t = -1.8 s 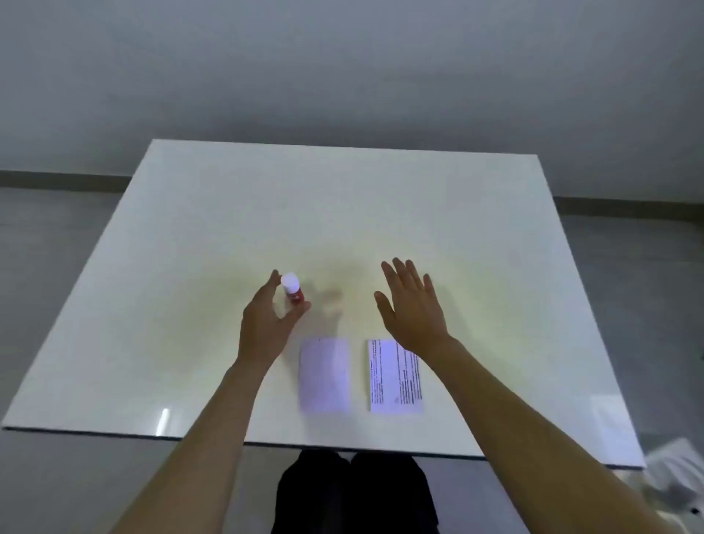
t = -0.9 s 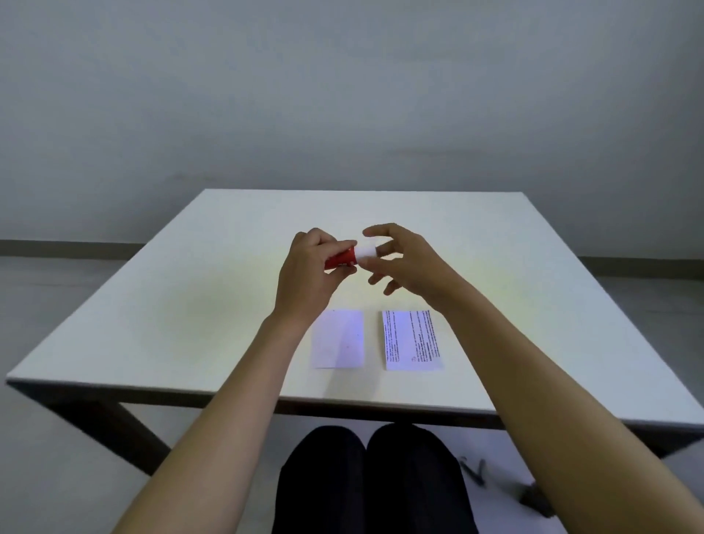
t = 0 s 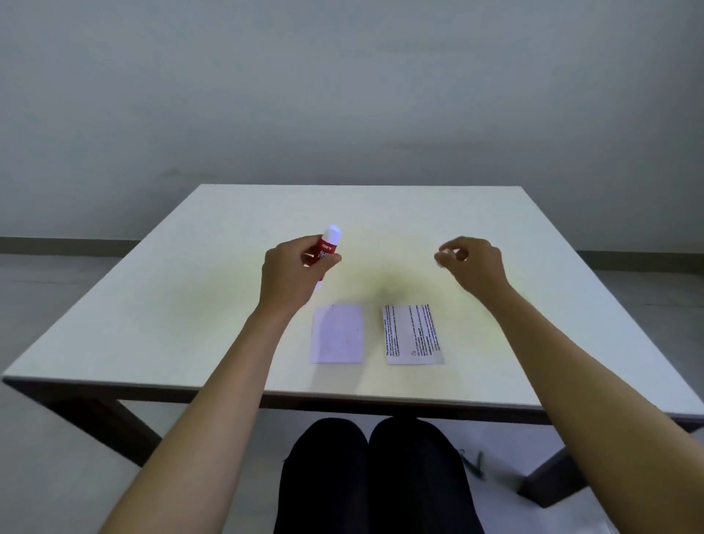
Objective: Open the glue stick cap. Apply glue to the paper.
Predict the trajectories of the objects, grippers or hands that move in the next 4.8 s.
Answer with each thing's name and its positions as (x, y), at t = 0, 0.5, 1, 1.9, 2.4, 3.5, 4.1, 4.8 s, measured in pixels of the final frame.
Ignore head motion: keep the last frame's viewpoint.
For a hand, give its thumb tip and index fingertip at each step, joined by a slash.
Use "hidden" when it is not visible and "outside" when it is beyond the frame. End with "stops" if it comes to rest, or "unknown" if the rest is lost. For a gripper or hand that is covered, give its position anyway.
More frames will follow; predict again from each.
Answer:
red glue stick: (326, 251) (334, 254) (346, 249) (351, 253) (352, 254) (342, 300) (351, 302) (353, 302)
white glue stick cap: (454, 255) (450, 285) stops
left hand: (335, 254)/(333, 251) (338, 247)/(336, 245) (349, 237)/(344, 237) (353, 246)/(350, 242) (353, 248)/(347, 242) (324, 349)/(320, 299) (325, 351)/(319, 299) (327, 356)/(327, 303)
right hand: (440, 256)/(441, 253) (436, 286)/(458, 256) (372, 247)/(358, 275) (381, 244)/(365, 282) (376, 260)/(365, 265) (338, 297)/(337, 299) (345, 302)/(346, 301) (346, 303)/(347, 297)

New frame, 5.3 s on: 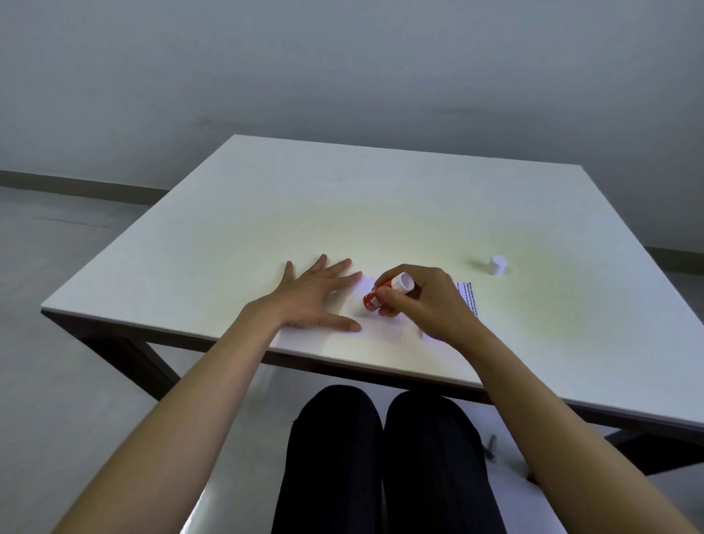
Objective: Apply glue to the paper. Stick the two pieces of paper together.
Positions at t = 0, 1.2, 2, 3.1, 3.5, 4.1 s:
red glue stick: (384, 293) (444, 282) (425, 263) (376, 225) stops
left hand: (360, 326)/(361, 270) (361, 325)/(360, 269) (361, 324)/(359, 269) (376, 214)/(372, 213) (375, 220)/(372, 220) (350, 202)/(328, 187)
right hand: (383, 292)/(379, 293) (444, 276)/(438, 282) (431, 260)/(426, 257) (378, 319)/(372, 303) (362, 336)/(370, 323) (392, 349)/(395, 356)

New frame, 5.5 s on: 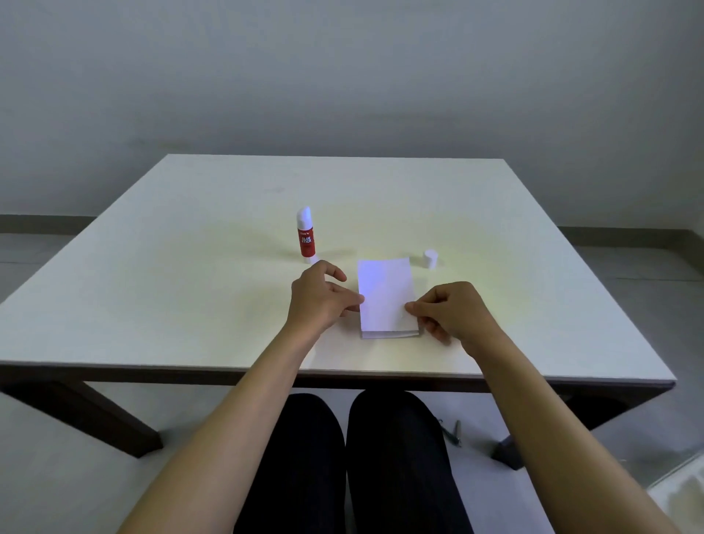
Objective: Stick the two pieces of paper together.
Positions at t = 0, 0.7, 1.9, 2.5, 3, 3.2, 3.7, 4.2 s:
left hand: (359, 299)/(343, 283) (362, 306)/(349, 290) (378, 330)/(370, 281) stops
right hand: (407, 308)/(418, 319) (412, 319)/(422, 327) (384, 311)/(381, 281) (363, 327)/(362, 285) (369, 352)/(363, 305) (387, 308)/(387, 272) (383, 311)/(385, 274) (381, 330)/(383, 286)

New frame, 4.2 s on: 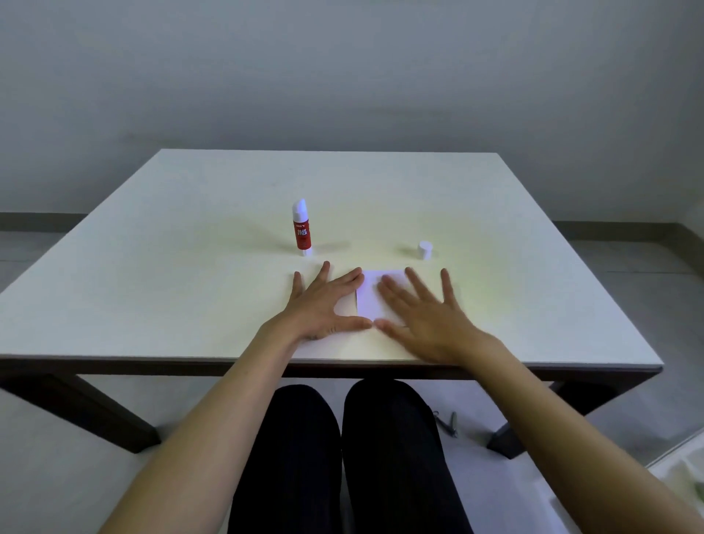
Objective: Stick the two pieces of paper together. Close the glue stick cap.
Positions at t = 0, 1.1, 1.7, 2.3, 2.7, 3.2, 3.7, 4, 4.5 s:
red glue stick: (303, 230) (303, 230) (343, 218) (350, 210) (350, 215) (354, 216) (323, 216) (336, 226) (337, 233)
white glue stick cap: (425, 249) (425, 249) (425, 249) (425, 249) (425, 249) (425, 249) (404, 232) (390, 221) (361, 220)
left hand: (372, 321)/(363, 271) (313, 232)/(279, 219) (344, 206)/(349, 206) (355, 204)/(357, 200) (356, 205)/(355, 207) (360, 201)/(353, 210) (343, 218)/(328, 213) (353, 226)/(343, 215) (359, 234)/(349, 220)
right hand: (377, 320)/(378, 277) (405, 299)/(400, 297) (367, 234)/(347, 257) (361, 231)/(366, 234) (363, 251)/(376, 244) (371, 244)/(377, 244) (424, 259)/(428, 232) (389, 227)/(391, 209) (365, 224)/(361, 208)

